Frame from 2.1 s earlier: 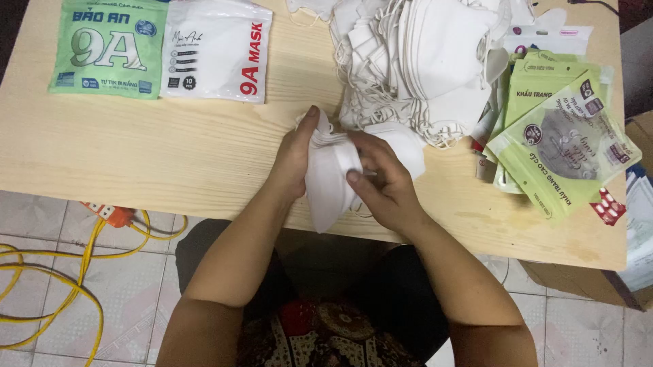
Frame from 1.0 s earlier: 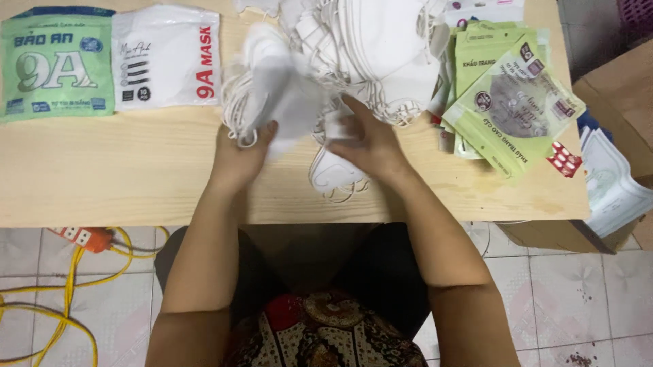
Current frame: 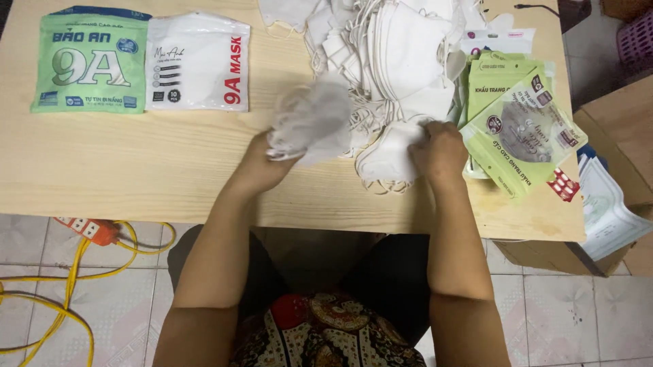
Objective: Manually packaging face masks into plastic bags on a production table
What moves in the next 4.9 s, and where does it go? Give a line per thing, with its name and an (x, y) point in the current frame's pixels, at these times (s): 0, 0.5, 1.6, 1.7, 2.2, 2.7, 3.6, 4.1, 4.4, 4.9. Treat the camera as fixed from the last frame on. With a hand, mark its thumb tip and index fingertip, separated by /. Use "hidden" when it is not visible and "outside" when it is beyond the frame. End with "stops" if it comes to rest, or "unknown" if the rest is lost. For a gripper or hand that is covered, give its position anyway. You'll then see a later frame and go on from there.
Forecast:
thick stack of white face masks: (310, 122) (326, 143) (211, 92) (209, 93) (158, 101) (336, 128) (408, 140) (412, 138) (396, 159) (396, 163)
light green plastic mask bag: (523, 131) (523, 131) (522, 133) (525, 135) (324, 145) (261, 161) (275, 165) (291, 163) (288, 166) (170, 134)
thin stack of white face masks: (393, 155) (415, 158) stops
left hand: (304, 155)/(303, 135) (315, 165)/(317, 143) (249, 123)/(244, 105) (249, 122)/(244, 104) (226, 139)/(198, 107) (330, 169)/(303, 160) (331, 157)/(327, 156) (238, 156)/(217, 141) (262, 168)/(233, 140) (131, 153)/(130, 160)
right hand: (413, 148)/(424, 127) (328, 175)/(350, 131) (495, 189)/(496, 154) (515, 183)/(506, 161) (283, 166)/(273, 141) (344, 164)/(347, 141) (422, 156)/(432, 149) (433, 158)/(440, 132) (418, 162)/(419, 153) (422, 168)/(423, 137)

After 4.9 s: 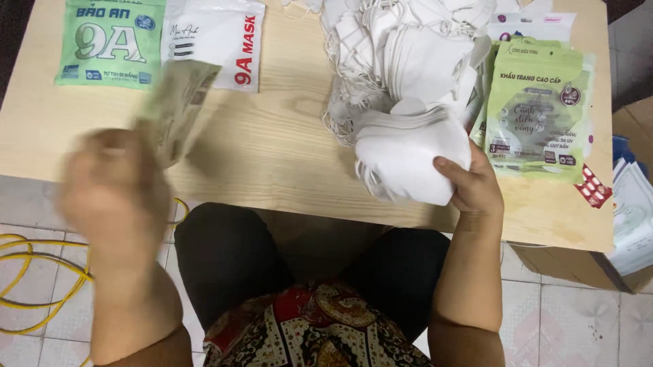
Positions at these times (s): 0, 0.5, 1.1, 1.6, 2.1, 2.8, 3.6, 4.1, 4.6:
thick stack of white face masks: (410, 155) (410, 161) (385, 192) (380, 166) (412, 141) (339, 170) (313, 164) (297, 176) (327, 174)
light green plastic mask bag: (179, 110) (282, 159) (279, 162) (280, 160) (287, 157) (267, 155) (291, 149) (294, 174) (335, 153)
left hand: (137, 126)/(136, 133) (350, 188)/(343, 191) (336, 164)/(348, 145) (353, 169)/(350, 136) (325, 199)/(322, 176) (294, 158)/(292, 152) (323, 166)/(323, 142) (340, 168)/(327, 134) (312, 122)/(312, 119)
right hand: (438, 161)/(442, 129) (439, 167)/(445, 138) (416, 196)/(415, 178) (408, 165)/(408, 146) (429, 147)/(438, 133) (358, 166)/(352, 148) (335, 180)/(334, 172) (342, 190)/(329, 177) (383, 154)/(404, 113)

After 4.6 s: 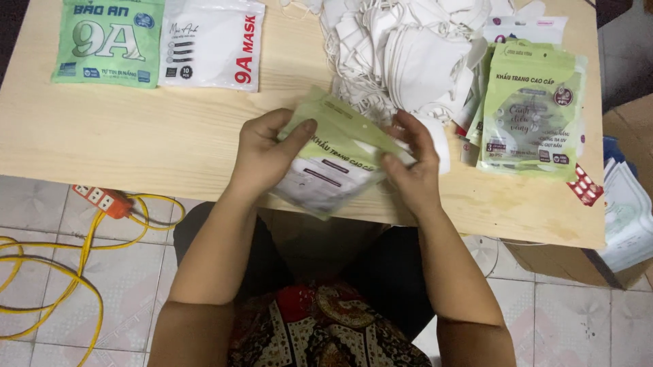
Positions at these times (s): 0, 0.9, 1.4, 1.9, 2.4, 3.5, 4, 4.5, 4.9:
thick stack of white face masks: (326, 175) (325, 187) (316, 182) (323, 192) (340, 186) (335, 180) (327, 166) (348, 137) (366, 120)
light green plastic mask bag: (335, 155) (327, 172) (322, 164) (325, 175) (343, 168) (337, 163) (326, 151) (355, 119) (374, 98)
left hand: (311, 124)/(311, 121) (297, 139)/(308, 144) (272, 129)/(286, 129) (312, 156)/(296, 124) (314, 153)/(287, 107) (333, 152)/(327, 127) (319, 136)/(309, 114) (289, 128)/(280, 95) (289, 149)/(280, 126)
right hand: (382, 155)/(402, 116) (360, 167)/(362, 159) (366, 170)/(371, 160) (387, 158)/(398, 147) (380, 161)/(416, 112) (380, 151)/(412, 113) (354, 170)/(360, 150) (383, 149)/(393, 136) (395, 136)/(406, 124)

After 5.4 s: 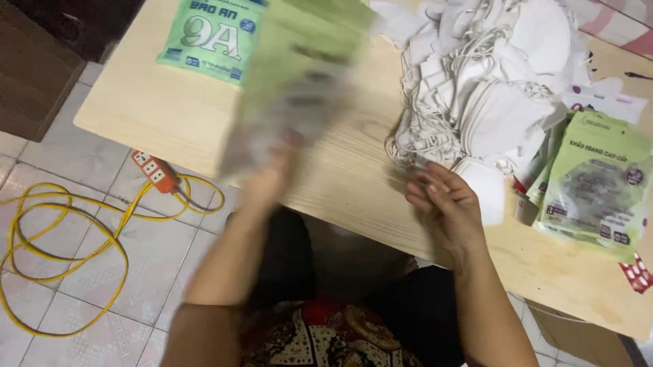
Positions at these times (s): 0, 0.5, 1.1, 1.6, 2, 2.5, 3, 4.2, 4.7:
thick stack of white face masks: (286, 107) (208, 30) (215, 35) (222, 35) stops
light green plastic mask bag: (296, 82) (204, 25) (218, 30) (226, 29) stops
thin stack of white face masks: (482, 189) (482, 189) (482, 189) (482, 189) (482, 189) (463, 193) (442, 200) (429, 169) (435, 168)
left hand: (303, 140)/(284, 119) (187, 39)/(198, 11) (210, 69)/(213, 23) (403, 156)/(417, 142) (388, 146)/(396, 133) (396, 153)/(404, 145) (396, 153)/(409, 146) (399, 156)/(410, 148) (397, 145)/(408, 141)
right hand: (429, 187)/(431, 168) (412, 198)/(408, 177) (417, 193)/(416, 179) (483, 131)/(530, 74) (485, 134)/(534, 82) (470, 197)/(498, 172) (453, 192)/(455, 169) (452, 162)/(458, 156) (468, 161)/(469, 157)

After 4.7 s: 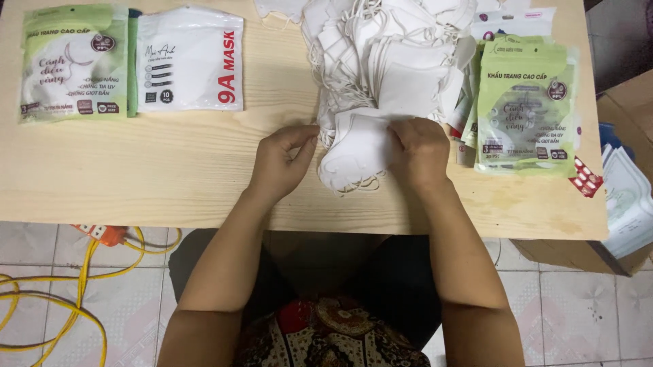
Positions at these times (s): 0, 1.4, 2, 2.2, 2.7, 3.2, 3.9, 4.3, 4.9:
thin stack of white face masks: (359, 149) (359, 130) stops
small bunch of white face masks: hidden (303, 152) (299, 150) (296, 147) (320, 162) (339, 177) (311, 164) (292, 145) (338, 176)
white face mask: hidden hidden (357, 144) (356, 144) (340, 186) hidden hidden hidden hidden
white face mask: hidden hidden hidden hidden hidden hidden (358, 142) (353, 149) (341, 184)
left hand: (312, 138)/(321, 130) (285, 137)/(291, 137) (280, 135)/(286, 136) (278, 130)/(285, 130) (305, 147)/(319, 144) (325, 159)/(335, 161) (295, 143)/(299, 141) (277, 129)/(282, 128) (319, 164)/(331, 158)
right hand: (394, 129)/(392, 126) (367, 138)/(376, 125) (375, 131)/(382, 129) (379, 129)/(387, 126) (365, 152)/(369, 145) (355, 154)/(358, 146) (364, 139)/(371, 116) (383, 128)/(384, 126) (353, 161)/(355, 152)

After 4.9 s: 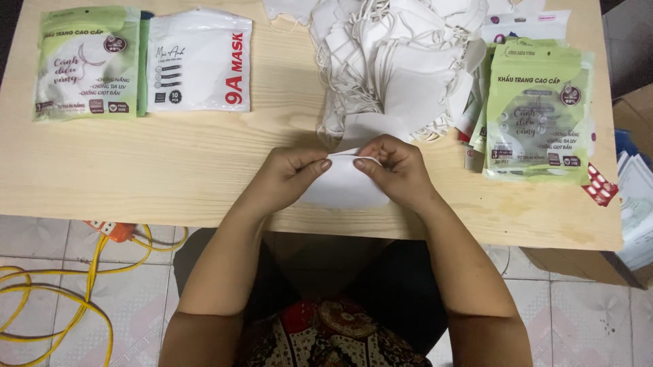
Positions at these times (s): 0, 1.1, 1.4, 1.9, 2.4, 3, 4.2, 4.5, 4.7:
thin stack of white face masks: (365, 126) (365, 126) (365, 126) (365, 126) (346, 172) (343, 178) hidden hidden hidden
small bunch of white face masks: (342, 178) (303, 154) (326, 183) (331, 185) (284, 140) (290, 146) (332, 177) (322, 174) (309, 164)
white face mask: hidden (343, 177) (333, 188) hidden hidden hidden hidden hidden hidden
left hand: (323, 165)/(335, 160) (290, 144)/(294, 137) (319, 161)/(333, 155) (327, 167)/(339, 158) (262, 129)/(267, 118) (281, 137)/(286, 125) (316, 162)/(327, 153) (301, 158)/(308, 149) (285, 147)/(289, 136)
right hand: (358, 163)/(360, 154) (360, 174)/(360, 165) (344, 174)/(345, 163) (336, 169)/(339, 158) (362, 145)/(367, 132) (362, 160)/(363, 154) (345, 213)/(357, 185) (365, 169)/(385, 124) (380, 136)/(405, 78)

